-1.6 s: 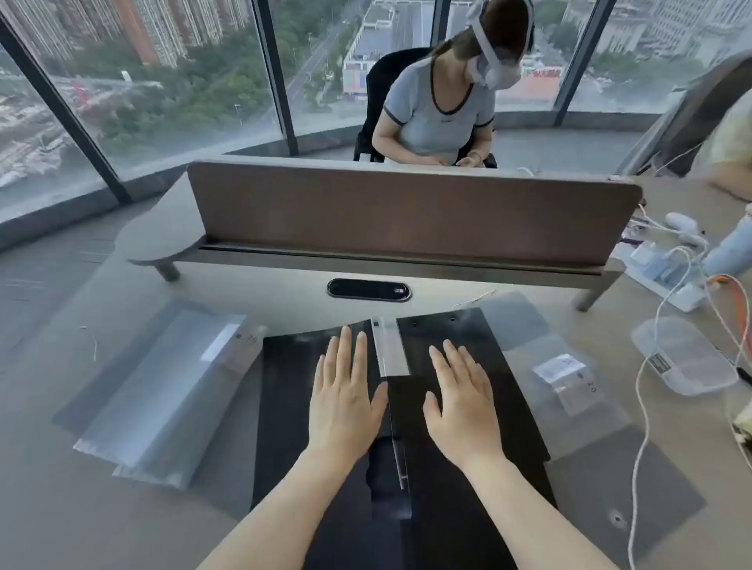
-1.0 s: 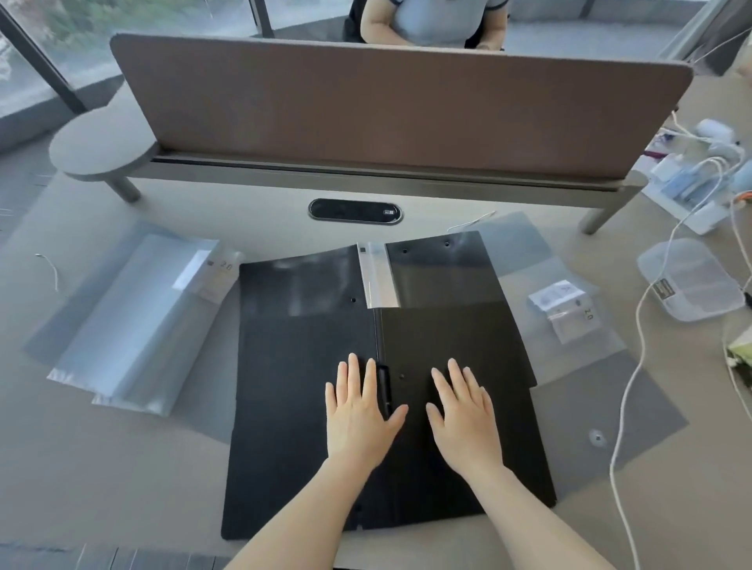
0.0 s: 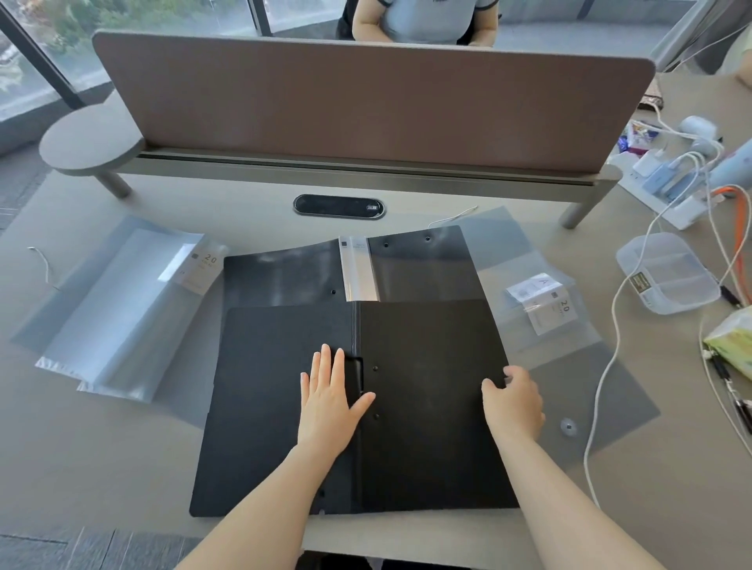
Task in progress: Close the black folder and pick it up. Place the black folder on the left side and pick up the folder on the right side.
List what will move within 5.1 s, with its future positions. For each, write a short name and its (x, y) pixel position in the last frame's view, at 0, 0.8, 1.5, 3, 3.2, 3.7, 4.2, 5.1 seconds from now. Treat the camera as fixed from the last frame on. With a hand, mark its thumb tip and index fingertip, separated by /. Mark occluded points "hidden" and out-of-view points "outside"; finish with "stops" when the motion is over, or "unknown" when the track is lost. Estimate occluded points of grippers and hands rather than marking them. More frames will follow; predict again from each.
plain black folder: (358, 405) (370, 357) (264, 326) (237, 373) stops
black folder with grey spine label: (356, 273) (356, 273) (356, 273) (356, 273) (356, 273) (356, 273) (356, 273) (379, 318)
left hand: (369, 385)/(335, 344) (280, 333)/(252, 314) (229, 322)/(231, 299) (195, 368)/(180, 351) (197, 371)/(179, 355) (259, 340)/(254, 317) (363, 340)/(338, 303) (375, 344)/(346, 315)
right hand: (489, 380)/(503, 369) (465, 296)/(462, 286) (378, 269)/(374, 260) (305, 355)/(314, 332) (298, 356)/(308, 333) (351, 330)/(353, 311) (446, 326)/(468, 293) (494, 295)/(492, 294)

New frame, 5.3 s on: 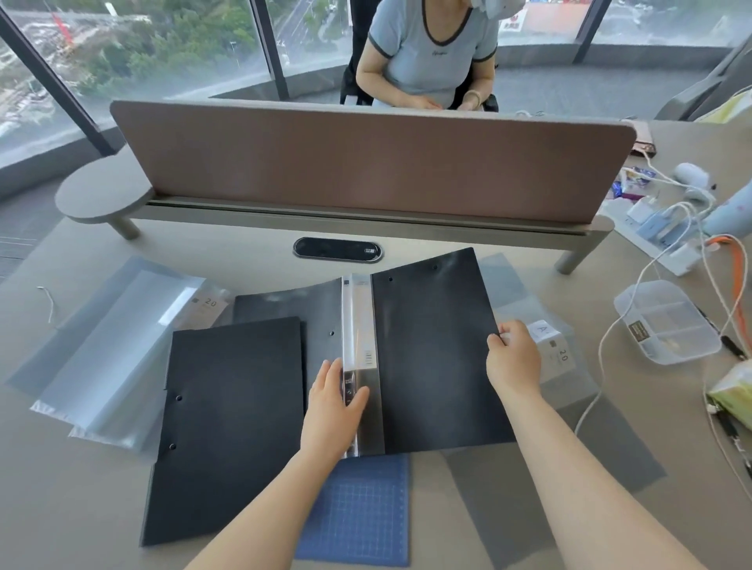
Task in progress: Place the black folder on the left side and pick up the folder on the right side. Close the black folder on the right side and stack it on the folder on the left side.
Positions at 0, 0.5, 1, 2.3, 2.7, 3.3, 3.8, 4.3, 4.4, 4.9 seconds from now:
plain black folder: (229, 423) (229, 423) (229, 423) (229, 423) (229, 423) (229, 423) (185, 553) (219, 520) (221, 518) (206, 510)
black folder with grey spine label: (376, 358) (400, 329) (381, 281) (220, 414) (186, 437) (192, 435) (188, 431) (203, 390) (201, 382) (205, 361)
left hand: (363, 386)/(337, 357) (344, 346)/(316, 323) (277, 294)/(293, 291) (161, 421)/(159, 399) (125, 437)/(124, 420) (130, 432)/(126, 429) (123, 423)/(129, 427) (131, 369)/(140, 370) (131, 362)/(139, 359) (123, 355)/(132, 331)
right hand: (500, 339)/(494, 335) (519, 291)/(518, 282) (470, 241)/(466, 227) (285, 409)/(291, 389) (251, 433)/(257, 425) (257, 428)/(263, 417) (252, 401)/(249, 410) (284, 366)/(280, 368) (289, 366)/(284, 365) (304, 364)/(297, 365)

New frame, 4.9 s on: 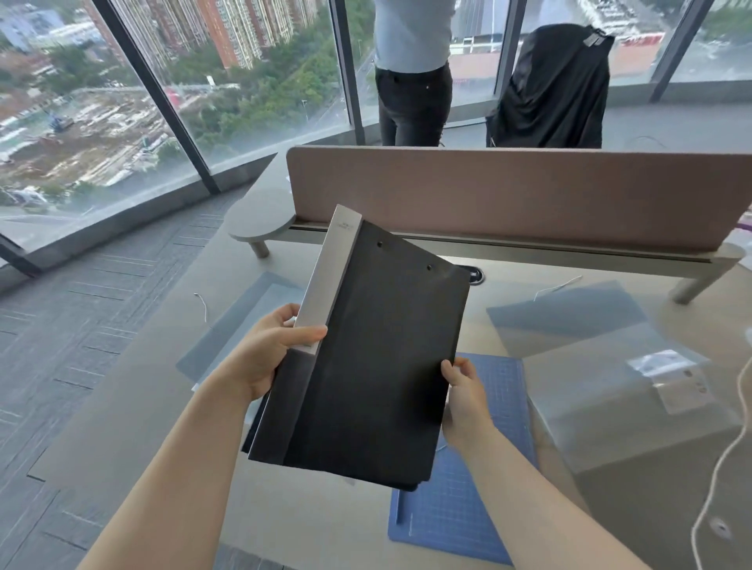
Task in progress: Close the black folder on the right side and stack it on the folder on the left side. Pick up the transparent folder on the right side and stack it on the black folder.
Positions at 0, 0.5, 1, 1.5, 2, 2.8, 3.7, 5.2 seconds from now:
plain black folder: (376, 479) (500, 512) (525, 550) (523, 550) hidden hidden hidden hidden
black folder with grey spine label: (364, 353) (448, 394) (471, 440) (466, 440) (443, 436) (451, 428) stops
transparent folder with string clasp: (623, 405) (623, 405) (623, 405) (623, 405) (623, 405) (623, 405) (592, 413) (631, 359)
left hand: (326, 336)/(321, 320) (398, 372)/(391, 371) (418, 418)/(417, 424) (413, 418)/(413, 429) (391, 414)/(391, 421) (472, 377)/(470, 362) (597, 412)/(575, 374) (662, 366)/(645, 320)
right hand: (442, 365)/(438, 364) (517, 393)/(511, 371) (536, 443)/(522, 416) (532, 446)/(523, 419) (514, 444)/(515, 421) (580, 409)/(567, 391) (701, 380)/(715, 356) outside

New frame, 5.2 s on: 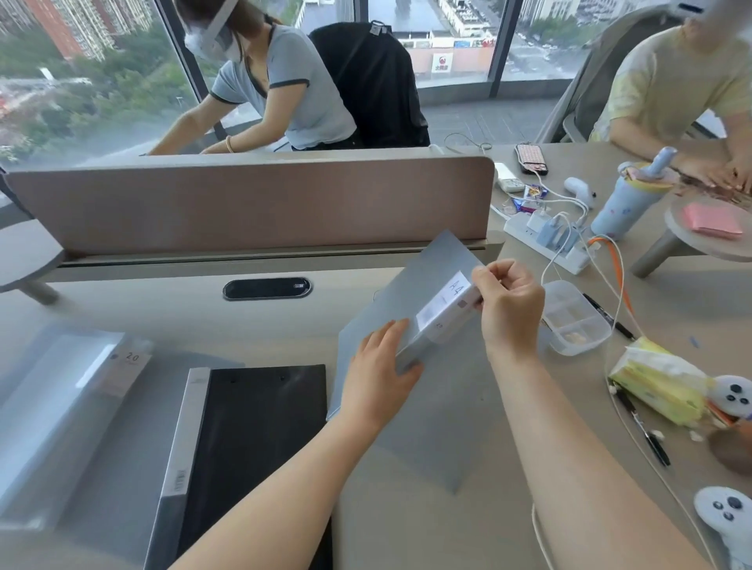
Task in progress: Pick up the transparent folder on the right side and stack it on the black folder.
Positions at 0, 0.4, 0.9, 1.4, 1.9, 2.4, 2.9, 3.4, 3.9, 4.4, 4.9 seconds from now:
transparent folder with string clasp: (417, 353) (410, 321) (304, 321) (263, 358) (248, 434) (248, 477) (249, 475) (255, 471) stops
left hand: (417, 362)/(405, 320) (385, 340)/(390, 313) (282, 331)/(283, 338) (192, 352)/(195, 347) (182, 415)/(184, 418) (188, 447)/(167, 469) (184, 456)/(178, 460) (217, 485)/(235, 437) (268, 504)/(278, 441) stops
right hand: (478, 272)/(482, 281) (434, 235)/(442, 249) (344, 244)/(343, 222) (336, 332)/(343, 315) (312, 412)/(304, 416) (309, 473)/(308, 472) (308, 458)/(315, 470) (306, 455)/(321, 469) (337, 477)/(338, 482) (322, 437)/(313, 445) (290, 457)/(289, 469)

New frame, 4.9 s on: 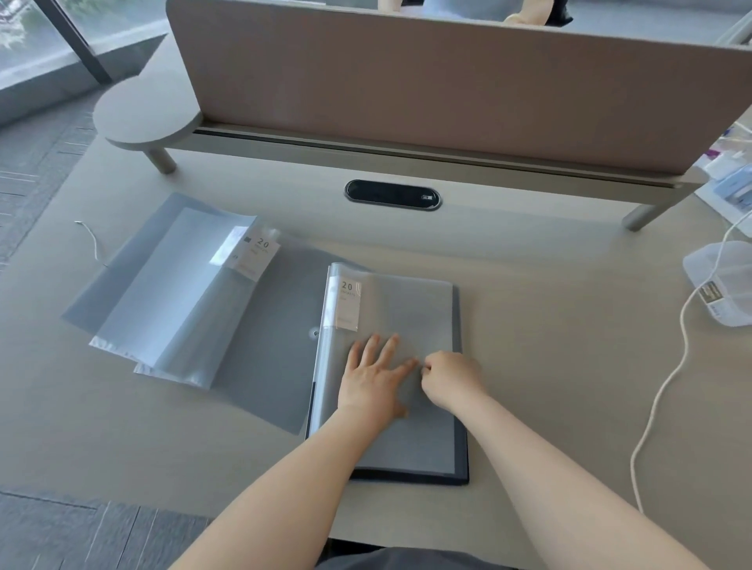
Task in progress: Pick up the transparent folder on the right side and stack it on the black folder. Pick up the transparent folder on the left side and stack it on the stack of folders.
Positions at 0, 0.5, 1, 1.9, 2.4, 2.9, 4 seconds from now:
black folder with grey spine label: (409, 478) (409, 478) (409, 478) (390, 483) (427, 478) (443, 475) (375, 451)
transparent folder with string clasp: (385, 370) (385, 370) (385, 370) (386, 372) (426, 371) (441, 372) (444, 361)
left hand: (405, 406)/(415, 352) (406, 405)/(415, 349) (405, 405)/(408, 349) (341, 361)/(333, 374) (385, 354)/(369, 368) (401, 354)/(389, 363) (216, 330)/(193, 302)
right hand: (429, 369)/(431, 380) (465, 371)/(459, 379) (454, 345)/(461, 351) (472, 368)/(465, 377) (511, 373)/(501, 379) (531, 372)/(525, 375) (325, 347)/(332, 344)

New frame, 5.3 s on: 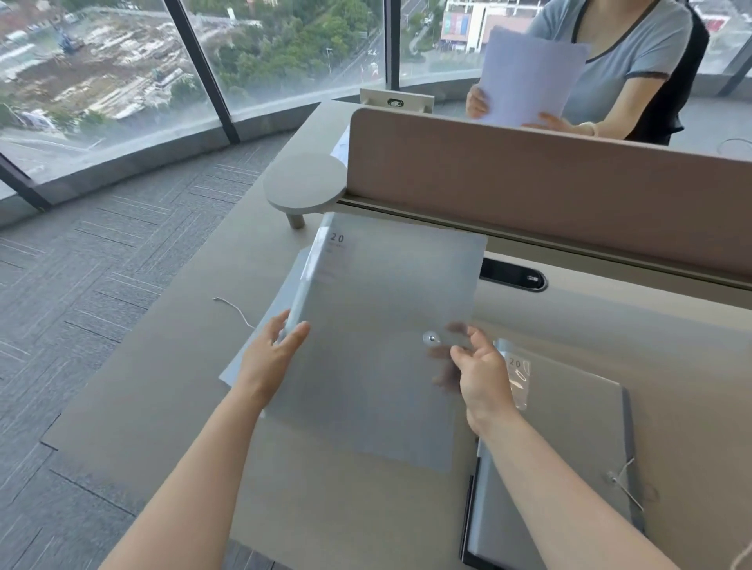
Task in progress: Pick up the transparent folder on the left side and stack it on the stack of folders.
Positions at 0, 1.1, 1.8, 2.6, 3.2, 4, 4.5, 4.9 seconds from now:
transparent folder with string clasp: (370, 335) (378, 367) (357, 400) (349, 398) stops
left hand: (306, 324)/(294, 311) (326, 376)/(331, 364) (312, 402)/(312, 397) (337, 409)/(325, 372) (379, 421)/(373, 375) (376, 419)/(371, 375) (377, 420)/(372, 375) (364, 411)/(356, 374)
right hand: (457, 352)/(443, 329) (446, 363)/(444, 349) (431, 407)/(423, 408) (413, 408)/(425, 419) (416, 386)/(411, 390) (398, 399)/(402, 414) (411, 374)/(414, 388) (417, 360)/(418, 367)

